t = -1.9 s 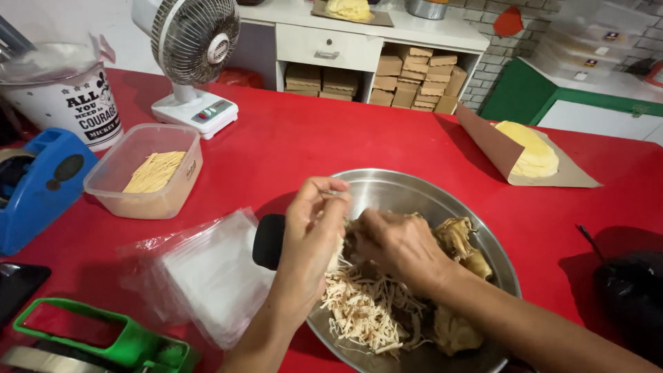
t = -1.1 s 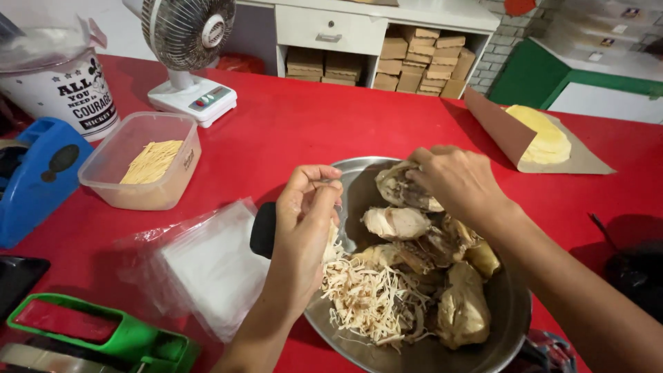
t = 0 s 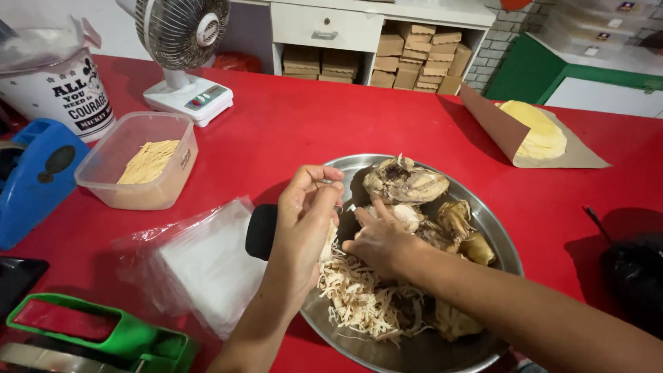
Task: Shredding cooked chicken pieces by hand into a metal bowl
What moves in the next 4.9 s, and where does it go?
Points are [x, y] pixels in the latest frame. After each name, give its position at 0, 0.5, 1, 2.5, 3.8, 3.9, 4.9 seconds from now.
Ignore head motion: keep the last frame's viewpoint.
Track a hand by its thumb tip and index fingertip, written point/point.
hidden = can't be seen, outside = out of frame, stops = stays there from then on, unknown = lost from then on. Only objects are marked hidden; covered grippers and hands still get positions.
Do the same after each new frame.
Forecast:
small piece of white chicken meat: [328, 240] [331, 244] [329, 242] [340, 247] [346, 256] [345, 256] [343, 249]
large skin-on chicken piece: hidden hidden hidden [395, 281] [407, 277] [405, 270] [428, 192]
left hand: [338, 189]/[342, 180] [339, 191]/[343, 182] [339, 189]/[341, 182] [353, 191]/[360, 192] [358, 196]/[365, 198] [359, 197]/[365, 198] [357, 194]/[361, 195]
right hand: [373, 254]/[357, 253] [379, 275]/[350, 269] [381, 271]/[337, 268] [358, 324]/[333, 281] [402, 276]/[395, 221] [400, 280]/[397, 226] [447, 178]/[485, 159]

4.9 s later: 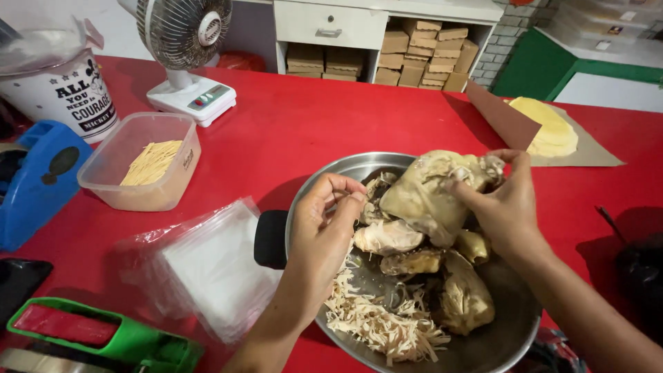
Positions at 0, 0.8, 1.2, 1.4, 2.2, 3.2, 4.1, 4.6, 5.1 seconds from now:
small piece of white chicken meat: [347, 253] [356, 241] [381, 238] [389, 228] [379, 237] [411, 240] [418, 249] [418, 245] [422, 243]
large skin-on chicken piece: [435, 193] [450, 191] stops
left hand: [361, 196]/[365, 197] [360, 198]/[360, 187] [382, 208]/[373, 183] [393, 231]/[397, 211] [373, 232]/[378, 212] [421, 250]/[416, 253] [425, 256]/[415, 261] [421, 253]/[417, 259] [420, 259]/[418, 266]
right hand: [455, 179]/[494, 159] [357, 259]/[363, 239] [370, 255]/[386, 249] [394, 244]/[400, 241] [440, 225]/[454, 223] [432, 238]/[454, 209] [444, 236]/[452, 220] [441, 237]/[438, 224] [438, 245]/[445, 227]

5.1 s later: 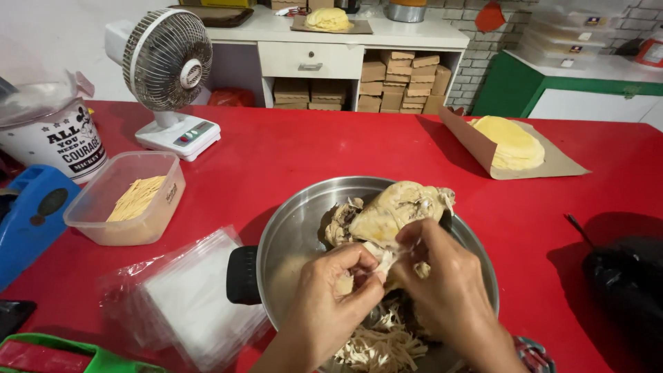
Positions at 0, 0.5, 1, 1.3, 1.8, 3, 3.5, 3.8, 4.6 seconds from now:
small piece of white chicken meat: [381, 261] [373, 255] [371, 255] [332, 289] [370, 272] [364, 262] [369, 267] [371, 263] [362, 264]
left hand: [377, 276]/[375, 283] [378, 273]/[380, 279] [365, 253]/[361, 235] [328, 219]/[346, 215] [361, 246]/[361, 201] [364, 273]/[364, 248] [371, 279]/[361, 245] [376, 277]/[362, 238] [364, 275]/[363, 258]
right hand: [400, 262]/[404, 244] [400, 256]/[392, 248] [390, 261]/[392, 263] [360, 291]/[358, 286] [371, 292]/[376, 290] [424, 246]/[425, 231] [427, 239]/[419, 232] [388, 277]/[389, 265] [402, 251]/[401, 244]

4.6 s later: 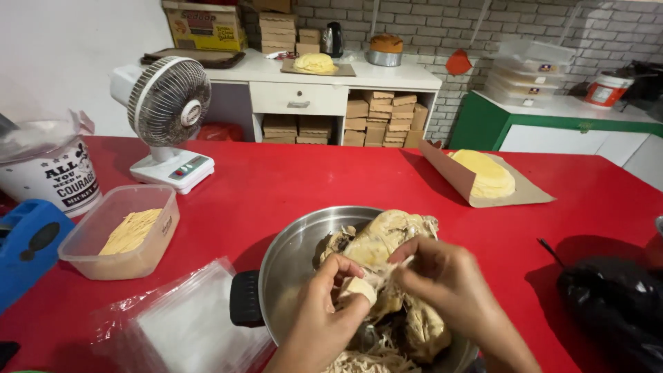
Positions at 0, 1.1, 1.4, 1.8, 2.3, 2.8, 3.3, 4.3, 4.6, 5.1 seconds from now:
left hand: [361, 299]/[359, 283] [366, 292]/[365, 288] [368, 291]/[364, 288] [346, 290]/[354, 258] [369, 304]/[372, 273] [362, 293]/[366, 275] [366, 304]/[367, 277] [367, 301]/[362, 264] [374, 314]/[375, 280] [365, 299]/[365, 275]
right hand: [394, 276]/[394, 269] [385, 277]/[385, 274] [385, 275]/[383, 261] [376, 289]/[369, 278] [382, 294]/[380, 277] [419, 255]/[418, 242] [375, 285]/[375, 279] [375, 283]/[370, 272] [387, 286]/[388, 279] [378, 281]/[374, 273]

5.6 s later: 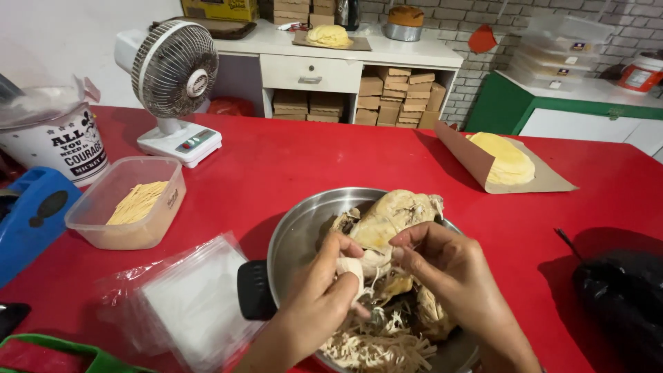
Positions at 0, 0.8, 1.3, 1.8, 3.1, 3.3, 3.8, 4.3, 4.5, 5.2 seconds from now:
small piece of white chicken meat: [350, 274] [361, 271] [358, 269] [363, 273] [372, 273] [372, 271] [325, 254] [358, 268] [362, 266] [364, 264]
left hand: [349, 274]/[363, 263] [376, 286]/[373, 283] [379, 276]/[371, 275] [374, 295]/[373, 291] [375, 283]/[378, 269] [379, 283]/[382, 269] [327, 256]/[329, 240] [380, 274]/[379, 266] [378, 278]/[374, 272] [379, 276]/[379, 261]
right hand: [396, 254]/[392, 244] [385, 279]/[386, 257] [385, 273]/[394, 256] [396, 272]/[390, 265] [380, 282]/[387, 275] [382, 281]/[391, 278] [403, 258]/[410, 253] [383, 272]/[398, 254] [378, 278]/[392, 264] [383, 268]/[389, 258]

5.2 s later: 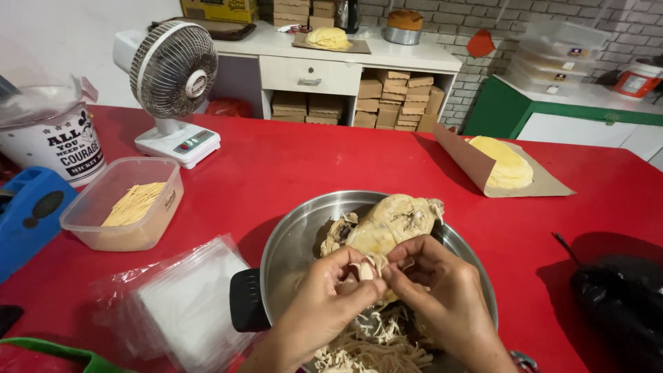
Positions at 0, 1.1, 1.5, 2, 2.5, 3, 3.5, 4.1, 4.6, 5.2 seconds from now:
left hand: [383, 282]/[383, 267] [377, 292]/[373, 286] [385, 278]/[378, 275] [376, 286]/[372, 281] [376, 279]/[377, 280] [378, 279]/[376, 278] [385, 280]/[371, 291] [371, 278]/[367, 283] [366, 269]/[357, 276] [365, 265]/[351, 267]
right hand: [386, 274]/[392, 264] [385, 280]/[406, 263] [394, 273]/[422, 255] [390, 276]/[418, 253] [384, 277]/[391, 256] [388, 274]/[391, 253] [388, 273]/[386, 260] [380, 276]/[380, 265] [379, 281]/[379, 283] [363, 300]/[370, 287]

